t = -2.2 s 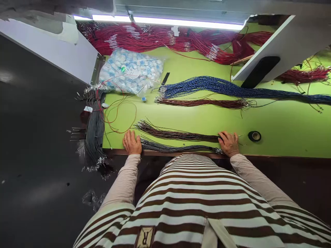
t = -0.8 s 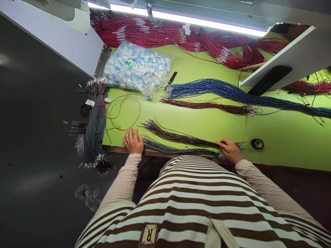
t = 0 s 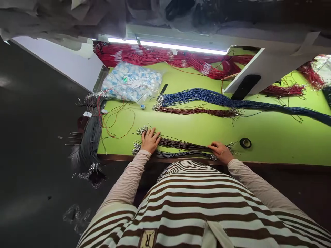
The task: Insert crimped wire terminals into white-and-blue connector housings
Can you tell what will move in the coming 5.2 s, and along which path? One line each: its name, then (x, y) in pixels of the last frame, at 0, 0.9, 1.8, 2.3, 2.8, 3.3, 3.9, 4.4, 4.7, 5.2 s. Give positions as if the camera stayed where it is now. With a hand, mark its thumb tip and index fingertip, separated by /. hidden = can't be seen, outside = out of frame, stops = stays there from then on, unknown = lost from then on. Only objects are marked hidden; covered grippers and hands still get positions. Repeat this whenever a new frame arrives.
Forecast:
left hand: (160, 138)/(161, 132) (182, 136)/(180, 130) (185, 137)/(180, 128) (174, 119)/(170, 112) (174, 119)/(169, 112) (174, 118)/(171, 112) (175, 119)/(170, 113) (172, 119)/(170, 112) (172, 118)/(170, 110) (177, 119)/(175, 111)
right hand: (213, 149)/(207, 147) (210, 149)/(206, 145) (193, 115)/(189, 114) (175, 108)/(175, 110) (170, 107)/(170, 108) (171, 109)/(172, 110) (163, 107)/(162, 108) (172, 108)/(171, 107) (177, 113)/(177, 109) (184, 117)/(181, 111)

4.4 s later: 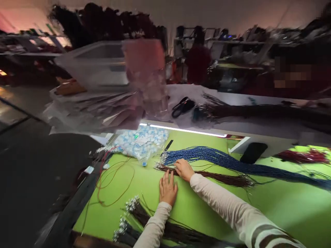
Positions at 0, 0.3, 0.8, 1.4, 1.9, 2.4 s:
reddish-brown wire bundle: (203, 174) (201, 174) (201, 173) (199, 175) (198, 175) (191, 175)
left hand: (173, 182)/(172, 172) (173, 181)/(172, 170) (179, 183)/(177, 172) (179, 184)/(176, 172) unknown
right hand: (174, 169)/(173, 167) (179, 175)/(180, 169) (187, 181)/(184, 173) (218, 182)/(218, 173) (205, 171)/(204, 168) (186, 165)/(186, 165)

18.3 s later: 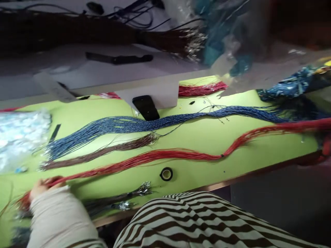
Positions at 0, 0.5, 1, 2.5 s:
red wire bundle: hidden (225, 162) (189, 156) (80, 225)

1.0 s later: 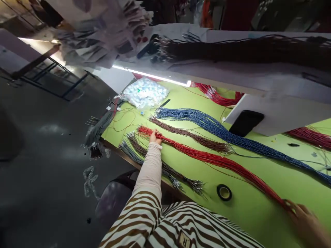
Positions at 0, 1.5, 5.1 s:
red wire bundle: (282, 203) (214, 182) outside
left hand: (153, 126)/(157, 126) (149, 130)/(150, 133) (264, 190)/(254, 188)
right hand: (287, 208)/(278, 195) (83, 74)/(99, 75) (276, 214)/(266, 198)

